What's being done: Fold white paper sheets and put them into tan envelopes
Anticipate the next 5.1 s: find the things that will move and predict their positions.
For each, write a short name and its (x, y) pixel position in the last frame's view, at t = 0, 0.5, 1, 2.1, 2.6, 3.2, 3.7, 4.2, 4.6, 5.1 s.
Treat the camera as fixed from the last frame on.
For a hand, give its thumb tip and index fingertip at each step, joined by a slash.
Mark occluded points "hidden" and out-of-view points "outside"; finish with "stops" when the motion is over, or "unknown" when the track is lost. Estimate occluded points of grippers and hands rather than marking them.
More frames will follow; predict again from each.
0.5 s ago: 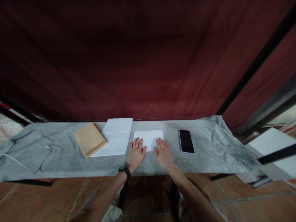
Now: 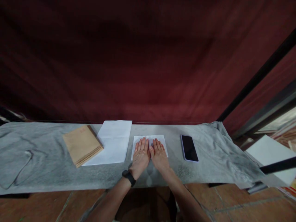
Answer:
left hand: (147, 149)/(147, 141) (147, 149)/(147, 141) (148, 147)/(145, 140) (151, 154)/(151, 143) (152, 154)/(152, 144) (149, 154)/(145, 143) (149, 155)/(146, 144) (148, 155)/(146, 145) (144, 153)/(141, 144) (148, 158)/(150, 147)
right hand: (151, 149)/(153, 141) (151, 149)/(154, 142) (152, 141)/(152, 135) (152, 142)/(151, 138) (152, 151)/(150, 143) (156, 149)/(159, 140) (153, 153)/(155, 143) (153, 155)/(155, 145) (158, 154)/(162, 144) (150, 156)/(150, 146)

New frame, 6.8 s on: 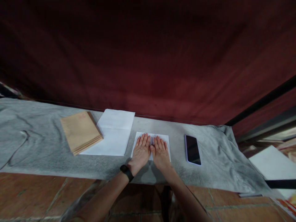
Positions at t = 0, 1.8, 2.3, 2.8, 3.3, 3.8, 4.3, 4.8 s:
folded white paper sheet: (151, 146) (152, 147) (163, 136) (152, 147) stops
left hand: (149, 147)/(151, 137) (140, 140)/(139, 135) (150, 142)/(149, 136) unknown
right hand: (152, 148)/(154, 139) (140, 161)/(148, 145) (174, 137)/(170, 132) (168, 149)/(169, 144) (166, 151)/(166, 142) (154, 155)/(154, 144) (157, 154)/(156, 145) (156, 151)/(159, 142)

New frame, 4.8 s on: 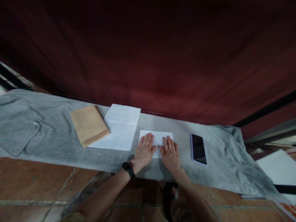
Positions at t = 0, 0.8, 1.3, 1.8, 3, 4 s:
left hand: (155, 147)/(154, 137) (157, 147)/(157, 137) (154, 146)/(157, 136) (150, 144)/(150, 133) (155, 149)/(153, 138) (156, 148)/(156, 138)
right hand: (162, 148)/(164, 139) (162, 137)/(160, 132) (158, 142)/(159, 135) (163, 145)/(168, 136) (160, 150)/(164, 140) (162, 149)/(165, 140)

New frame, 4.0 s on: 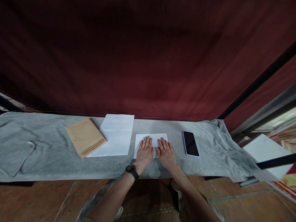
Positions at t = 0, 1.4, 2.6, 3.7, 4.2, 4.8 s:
left hand: (151, 148)/(151, 139) (152, 144)/(153, 137) (152, 152)/(152, 141) (152, 152)/(153, 142) (148, 149)/(144, 139) (152, 144)/(151, 136)
right hand: (158, 149)/(159, 140) (154, 143)/(154, 136) (155, 152)/(156, 143) (155, 151)/(155, 141) (159, 150)/(162, 140) (156, 141)/(157, 134)

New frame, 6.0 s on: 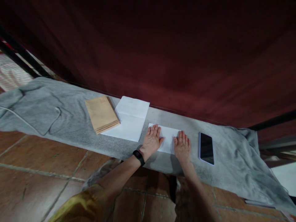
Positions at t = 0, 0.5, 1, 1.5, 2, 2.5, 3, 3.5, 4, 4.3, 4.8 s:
folded white paper sheet: (164, 139) (163, 138) (163, 139) (164, 139) (171, 133) (163, 124) (168, 136) (164, 141) stops
left hand: (163, 138)/(160, 128) (162, 137)/(161, 129) (160, 136)/(157, 126) (159, 136)/(156, 126) (170, 145)/(168, 129) (162, 127)/(164, 125) (156, 130)/(153, 124) (148, 139)/(151, 126) (165, 144)/(164, 134) (164, 145)/(167, 135) (163, 145)/(163, 133)
right hand: (176, 140)/(180, 132) (167, 141)/(170, 132) (169, 142)/(173, 133) (181, 142)/(183, 138) (188, 136)/(185, 136) (184, 134)/(179, 132) (180, 139)/(184, 131) (178, 143)/(180, 134) (177, 138)/(179, 131) (163, 140)/(164, 132) (170, 144)/(172, 135)

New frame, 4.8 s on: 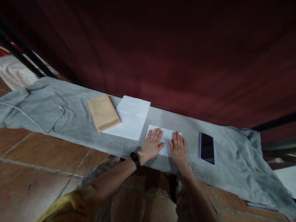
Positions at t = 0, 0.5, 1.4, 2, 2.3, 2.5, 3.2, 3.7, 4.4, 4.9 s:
left hand: (163, 144)/(163, 132) (164, 144)/(163, 133) (157, 139)/(156, 129) (162, 139)/(161, 129) (163, 140)/(165, 131) (163, 139)/(164, 131) (158, 138)/(158, 128) (160, 139)/(159, 129) (161, 147)/(162, 136) (164, 148)/(163, 136)
right hand: (170, 143)/(173, 134) (175, 142)/(181, 133) (171, 145)/(177, 136) (172, 141)/(178, 133) (165, 138)/(167, 130) (165, 137)/(168, 131) (171, 140)/(176, 133) (173, 143)/(180, 134) (165, 148)/(170, 138) (170, 148)/(176, 138)

